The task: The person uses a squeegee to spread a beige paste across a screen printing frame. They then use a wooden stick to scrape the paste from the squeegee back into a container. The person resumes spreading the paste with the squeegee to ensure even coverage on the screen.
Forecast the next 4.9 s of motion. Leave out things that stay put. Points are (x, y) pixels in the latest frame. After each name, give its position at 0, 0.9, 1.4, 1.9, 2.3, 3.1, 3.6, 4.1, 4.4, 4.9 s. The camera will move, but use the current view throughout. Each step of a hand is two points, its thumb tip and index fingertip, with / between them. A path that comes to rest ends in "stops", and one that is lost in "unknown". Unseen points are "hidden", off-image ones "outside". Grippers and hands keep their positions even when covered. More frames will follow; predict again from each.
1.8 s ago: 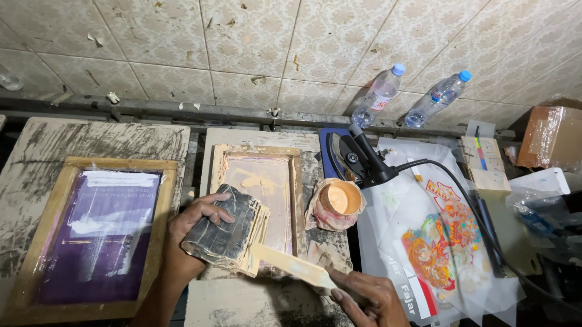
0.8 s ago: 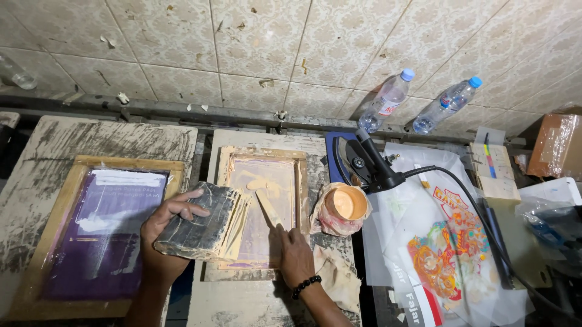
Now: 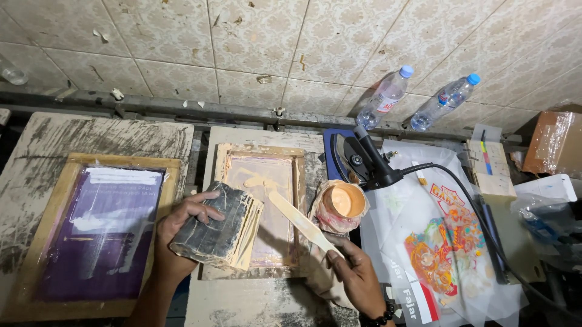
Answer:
dark paste-smeared squeegee: (220, 226) (225, 230) (226, 230) (225, 235) (227, 231) (220, 234) (208, 227) (200, 229) (202, 226) (228, 221)
flat wooden stick: (305, 225) (295, 258) (298, 282) (303, 243) (295, 295) (298, 283) (304, 236) (265, 214) (269, 243) (355, 215)
left hand: (214, 228)/(206, 222) (228, 225)/(217, 223) (230, 227)/(217, 223) (227, 233)/(215, 227) (229, 232)/(215, 225) (213, 219)/(209, 226) (214, 231)/(195, 220) (202, 231)/(185, 223) (191, 218)/(187, 221) (234, 232)/(217, 217)
right hand: (330, 252)/(320, 237) (320, 281)/(312, 259) (325, 299)/(317, 278) (323, 265)/(317, 248) (326, 307)/(314, 290) (324, 304)/(314, 286) (322, 259)/(318, 247) (286, 249)/(277, 228) (290, 266)/(282, 249) (367, 231)/(366, 221)

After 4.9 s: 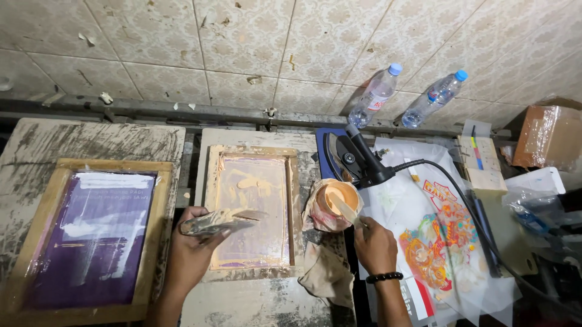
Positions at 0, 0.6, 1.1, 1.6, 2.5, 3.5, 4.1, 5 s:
dark paste-smeared squeegee: (221, 222) (235, 217) (278, 180) (280, 174) (238, 184) (244, 178) (246, 184) (242, 216)
left hand: (227, 233)/(210, 218) (245, 220)/(233, 224) (228, 229)/(217, 215) (228, 230)/(216, 214) (227, 228)/(217, 216) (226, 230)/(218, 222) stops
right hand: (361, 228)/(360, 219) (244, 263)/(249, 216) (277, 208)/(281, 194) (279, 186)/(281, 192) (247, 184)/(244, 179) (256, 176)/(254, 176) (255, 190)/(251, 179) (255, 213)/(252, 210)

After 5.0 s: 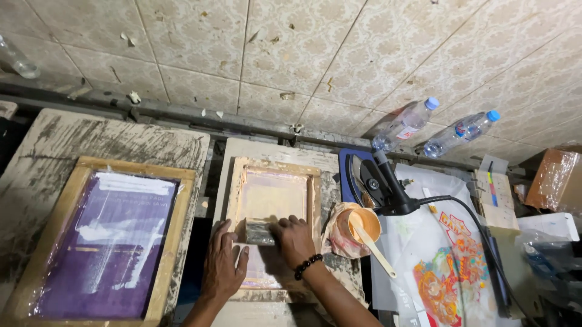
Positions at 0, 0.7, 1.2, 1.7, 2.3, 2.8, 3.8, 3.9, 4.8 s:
dark paste-smeared squeegee: (263, 232) (275, 212) (265, 229) (264, 233) (315, 186) (313, 262) (319, 264) (318, 264) (314, 273)
left hand: (244, 245)/(237, 239) (244, 247)/(238, 240) (243, 246)/(237, 239) (243, 250)/(238, 240) (243, 247)/(238, 238) (275, 196)/(288, 192) (271, 189)/(292, 180) (269, 187)/(289, 177) (239, 203)/(235, 185)
right hand: (276, 230)/(273, 227) (290, 209)/(281, 204) (279, 225)/(276, 223) (277, 238)/(271, 222) (310, 195)/(329, 183) (311, 259)/(316, 253) (317, 263)/(320, 258) (317, 263)/(320, 256) (314, 273)/(316, 265)

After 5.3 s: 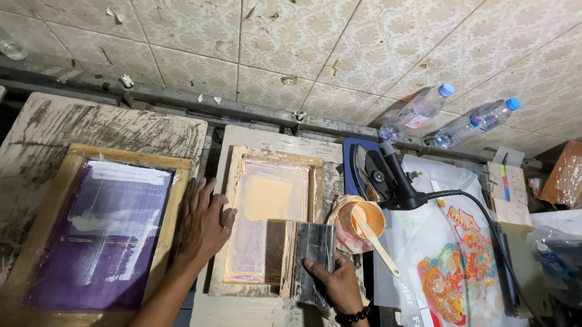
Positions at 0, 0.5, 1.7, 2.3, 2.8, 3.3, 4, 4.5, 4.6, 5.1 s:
dark paste-smeared squeegee: (308, 261) (268, 180) (264, 191) (263, 167) (267, 203) (268, 196) (267, 202) (271, 196) (271, 177) (262, 232)
left hand: (231, 212)/(225, 206) (233, 250)/(235, 239) (235, 241)/(230, 244) (228, 241)/(228, 241) stops
right hand: (306, 259)/(311, 256) (284, 184)/(275, 176) (274, 193)/(267, 184) (278, 170)/(270, 163) (279, 199)/(274, 198) (284, 192)/(274, 189) (279, 200)/(274, 198) (285, 193)/(277, 193) (283, 178)/(276, 174) (276, 223)/(274, 226)

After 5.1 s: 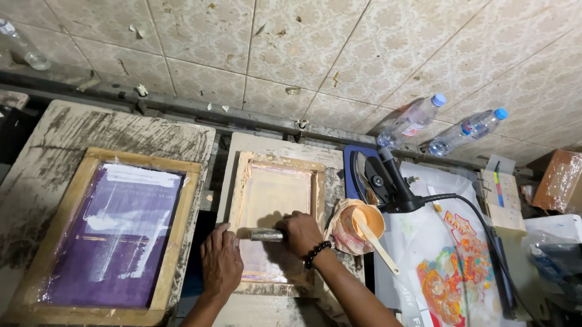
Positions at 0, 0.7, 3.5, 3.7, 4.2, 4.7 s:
dark paste-smeared squeegee: (269, 234) (275, 191) (268, 225) (270, 225) (273, 227) (267, 223)
left hand: (235, 243)/(236, 239) (235, 243)/(236, 241) (224, 230)/(209, 220) (235, 246)/(230, 233) (240, 248)/(238, 237) (238, 247)/(236, 236)
right hand: (283, 226)/(280, 229) (290, 188)/(282, 185) (281, 216)/(277, 216) (280, 219)/(280, 223) (285, 220)/(279, 217) (279, 215)/(277, 216)

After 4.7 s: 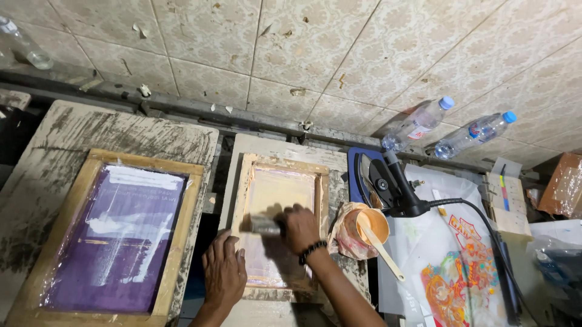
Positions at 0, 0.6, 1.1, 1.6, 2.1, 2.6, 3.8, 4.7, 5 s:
dark paste-smeared squeegee: (268, 225) (268, 231) (271, 195) (269, 194) (274, 184) (268, 237) (266, 230) (279, 195) (270, 199)
right hand: (281, 218)/(279, 218) (283, 235)/(277, 222) (282, 197)/(279, 194) (281, 204)/(277, 190) (288, 184)/(280, 181) (280, 234)/(276, 231) (279, 229)/(278, 227) (292, 192)/(285, 191) (283, 200)/(281, 201)

